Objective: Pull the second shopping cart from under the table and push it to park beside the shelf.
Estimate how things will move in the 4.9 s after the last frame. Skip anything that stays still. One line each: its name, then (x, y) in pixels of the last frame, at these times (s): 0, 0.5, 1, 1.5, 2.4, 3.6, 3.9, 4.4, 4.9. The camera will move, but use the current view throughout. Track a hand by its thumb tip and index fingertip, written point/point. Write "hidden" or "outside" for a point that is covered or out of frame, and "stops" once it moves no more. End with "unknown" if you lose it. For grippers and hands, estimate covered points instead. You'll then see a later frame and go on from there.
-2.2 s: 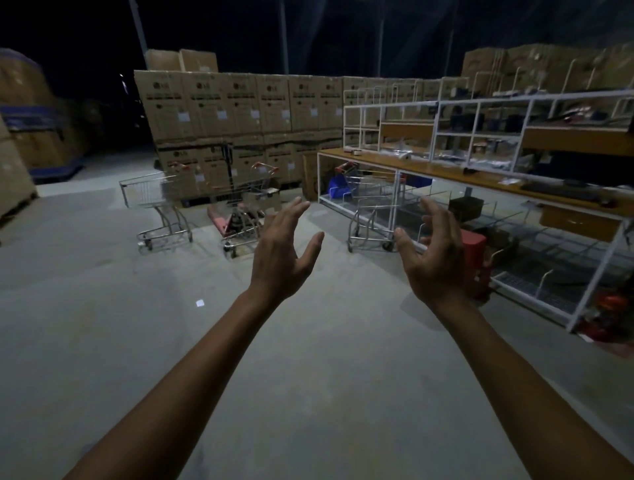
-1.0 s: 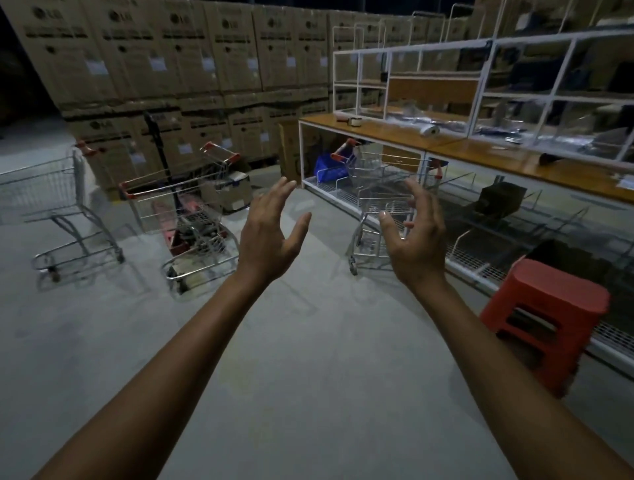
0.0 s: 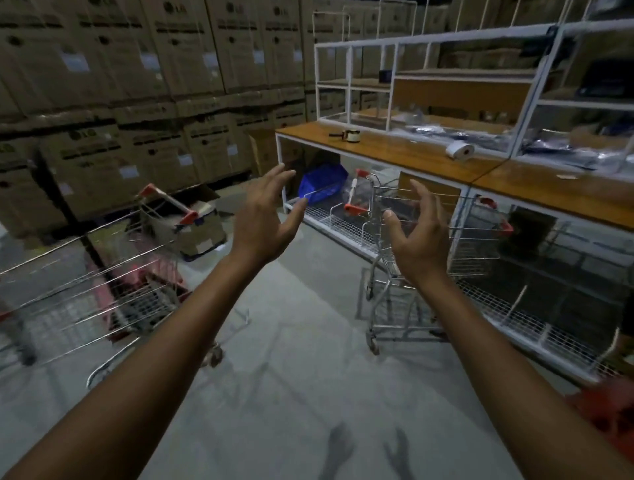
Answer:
wire shopping cart with red corners: (441, 242) (441, 242) (441, 242) (441, 242) (429, 249) (417, 264) (412, 273) (400, 312) (414, 372)
left hand: (305, 200)/(292, 174) (301, 163)/(296, 150) (319, 145)/(318, 138) (332, 144)/(338, 138) (350, 176)/(364, 176) (346, 180)/(358, 186) (341, 177)/(356, 190) (341, 197)/(358, 212) (359, 224)/(378, 241)
right hand: (389, 209)/(411, 181) (342, 166)/(356, 155) (349, 161)/(363, 152) (348, 169)/(363, 163) (349, 193)/(351, 209) (332, 187)/(325, 203) (326, 190)/(318, 206) (318, 205)/(306, 224) (328, 223)/(317, 252)

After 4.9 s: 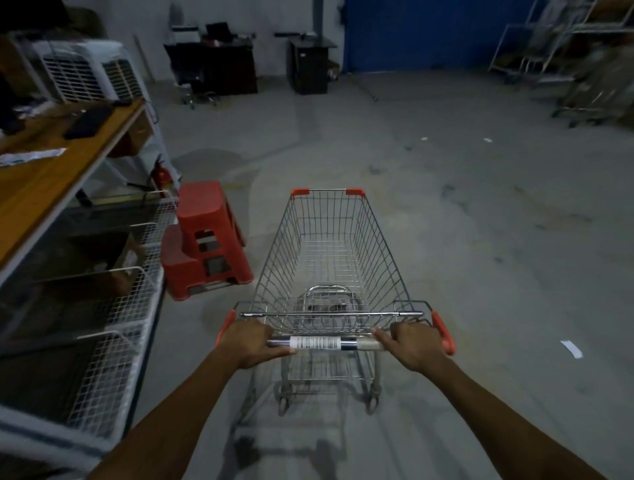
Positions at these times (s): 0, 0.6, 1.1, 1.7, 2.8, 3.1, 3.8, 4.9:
wire shopping cart with red corners: (329, 272) (340, 221) (339, 192) (348, 156) (367, 111) (380, 102) (406, 85) (440, 71)
left hand: (297, 348)/(273, 339) (301, 226)/(286, 241) (300, 178)/(297, 183) (323, 134)/(317, 143) (352, 90)/(347, 97) (368, 79)/(362, 89) (394, 65)/(390, 74) (432, 54)/(428, 58)
right hand: (376, 326)/(393, 344) (365, 242)/(378, 254) (352, 190)/(368, 192) (366, 149)/(374, 151) (382, 101)/(386, 103) (394, 91)/(398, 95) (417, 75)/(420, 78) (451, 61)/(454, 63)

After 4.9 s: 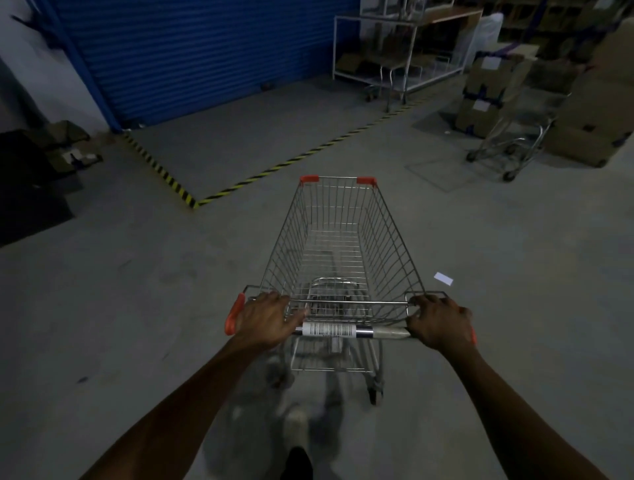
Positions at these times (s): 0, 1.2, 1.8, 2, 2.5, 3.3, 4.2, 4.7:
wire shopping cart with red corners: (335, 257) (362, 105) (362, 78) (363, 71) (376, 55) (378, 41) (379, 32) (375, 28)
left hand: (308, 308)/(290, 297) (338, 119)/(329, 129) (344, 86)/(337, 97) (346, 79)/(340, 91) (361, 59)/(356, 69) (363, 48)/(359, 55) (372, 43)/(367, 49) (371, 37)/(367, 42)
right hand: (410, 319)/(412, 301) (385, 131)/(391, 134) (381, 99)/(386, 100) (380, 88)/(385, 93) (391, 72)/(394, 73) (388, 54)/(392, 56) (397, 41)/(398, 42) (392, 35)/(392, 36)

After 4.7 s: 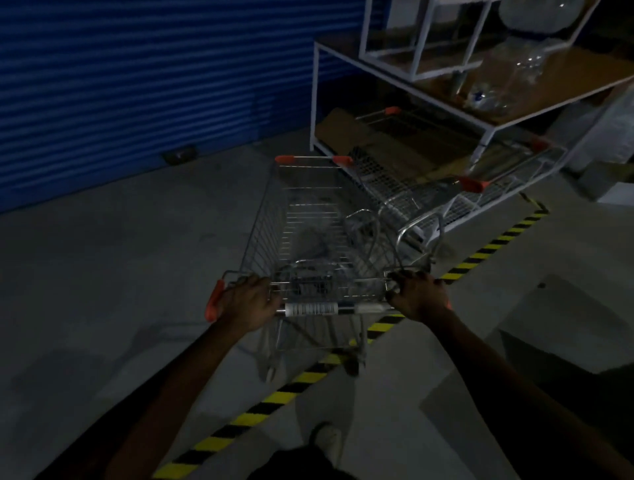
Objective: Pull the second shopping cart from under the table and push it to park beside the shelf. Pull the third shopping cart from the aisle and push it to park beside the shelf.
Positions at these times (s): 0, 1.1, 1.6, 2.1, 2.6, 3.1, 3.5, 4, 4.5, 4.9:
wire shopping cart with red corners: (317, 236) (324, 207) (323, 208) (322, 209) (321, 208) (321, 206) (324, 203) (325, 216) stops
left hand: (275, 299)/(262, 303) (384, 234)/(360, 233) (393, 234)/(362, 232) (396, 231)/(365, 229) (391, 229)/(364, 231) (390, 240)/(380, 257) (406, 217)/(367, 229) (398, 210)/(365, 209) (321, 318)/(263, 321) outside
right hand: (386, 292)/(390, 274) (439, 209)/(429, 195) (443, 210)/(432, 199) (441, 207)/(430, 199) (441, 203)/(432, 200) (441, 204)/(434, 201) (451, 195)/(437, 191) (435, 174)/(422, 156) (362, 213)/(338, 173) (184, 476)/(138, 363)

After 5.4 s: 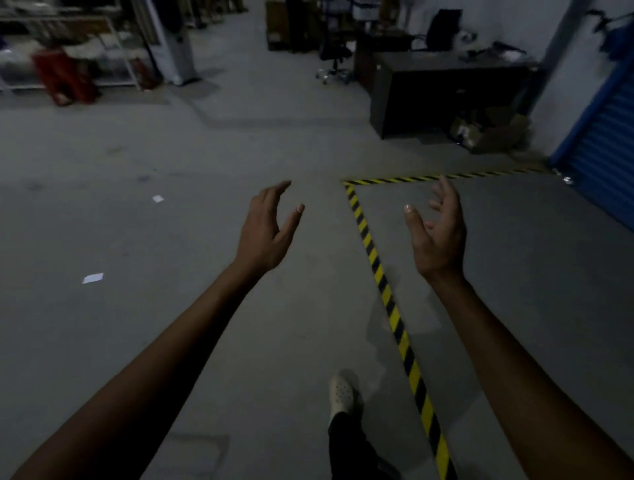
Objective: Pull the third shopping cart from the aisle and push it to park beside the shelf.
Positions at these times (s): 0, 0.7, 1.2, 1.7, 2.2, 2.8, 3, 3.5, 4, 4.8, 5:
left hand: (299, 205)/(288, 185) (194, 83)/(181, 74) (90, 26)/(75, 19) (75, 19)/(61, 13) (41, 11)/(27, 6) outside outside outside outside outside outside
right hand: (410, 204)/(442, 179) (254, 65)/(265, 51) (148, 20)/(156, 7) (122, 14)/(127, 6) (85, 5)/outside outside outside outside outside outside outside

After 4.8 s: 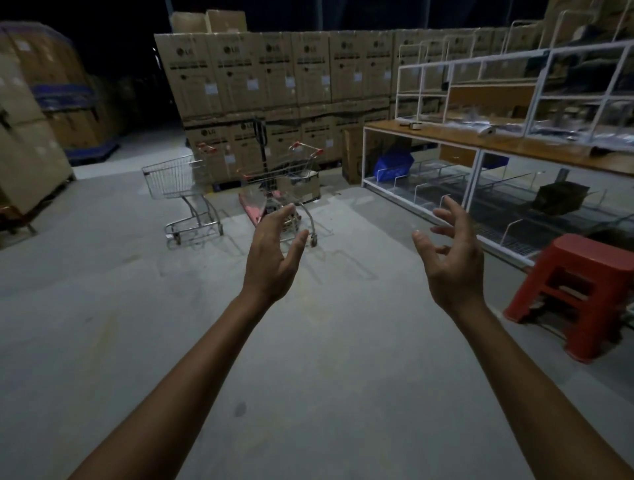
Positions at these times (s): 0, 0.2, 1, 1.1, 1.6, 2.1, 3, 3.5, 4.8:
left hand: (305, 229)/(294, 207) (325, 185)/(314, 171) (338, 134)/(332, 130) (344, 132)/(338, 128) (376, 119)/(370, 116) (378, 115)/(373, 113) (353, 112)/(348, 111) (331, 118)/(325, 117) (312, 150)/(312, 157)
right hand: (420, 229)/(448, 195) (414, 177)/(432, 154) (377, 130)/(387, 117) (380, 127)/(390, 116) (405, 115)/(413, 108) (404, 113)/(408, 107) (372, 108)/(372, 103) (343, 113)/(341, 108) (301, 144)/(294, 148)

